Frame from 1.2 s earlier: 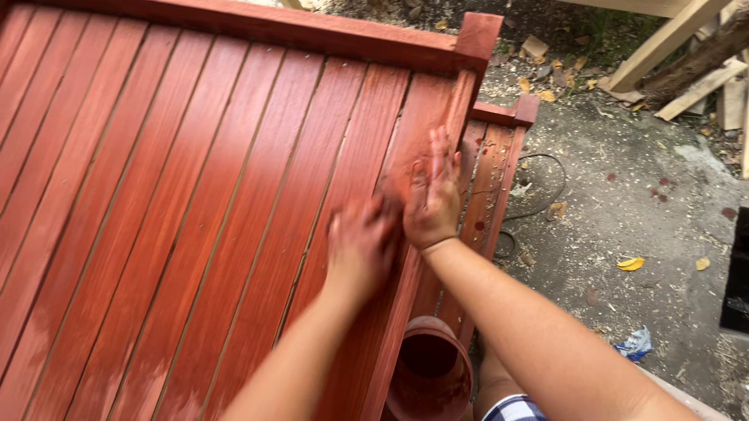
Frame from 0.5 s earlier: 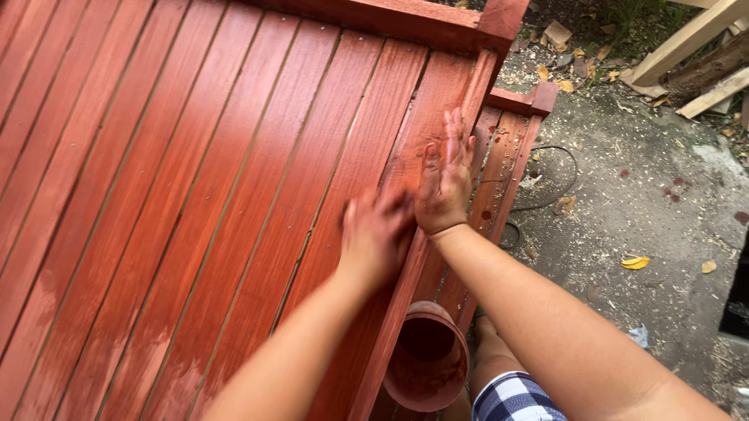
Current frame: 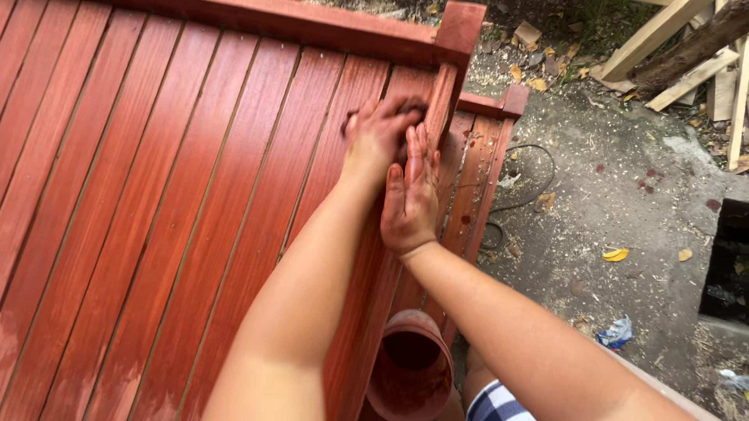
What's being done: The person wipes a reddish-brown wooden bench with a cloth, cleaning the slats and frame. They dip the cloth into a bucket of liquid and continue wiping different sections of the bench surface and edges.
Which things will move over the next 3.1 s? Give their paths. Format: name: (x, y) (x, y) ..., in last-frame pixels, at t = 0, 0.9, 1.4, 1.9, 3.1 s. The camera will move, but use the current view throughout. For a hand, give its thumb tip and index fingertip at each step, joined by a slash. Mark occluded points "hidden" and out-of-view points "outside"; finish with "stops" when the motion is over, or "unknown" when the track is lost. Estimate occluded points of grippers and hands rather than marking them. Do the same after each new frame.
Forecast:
dark red stained cloth: (398, 115) (338, 350) (396, 141) (401, 97) outside
left hand: (410, 129)/(424, 108) (356, 382)/(347, 351) (412, 174)/(416, 136) (427, 118)/(432, 85) outside
right hand: (394, 168)/(413, 128) (442, 198)/(452, 168) (483, 173)/(491, 143) (505, 178)/(510, 146) (396, 294)/(397, 260)

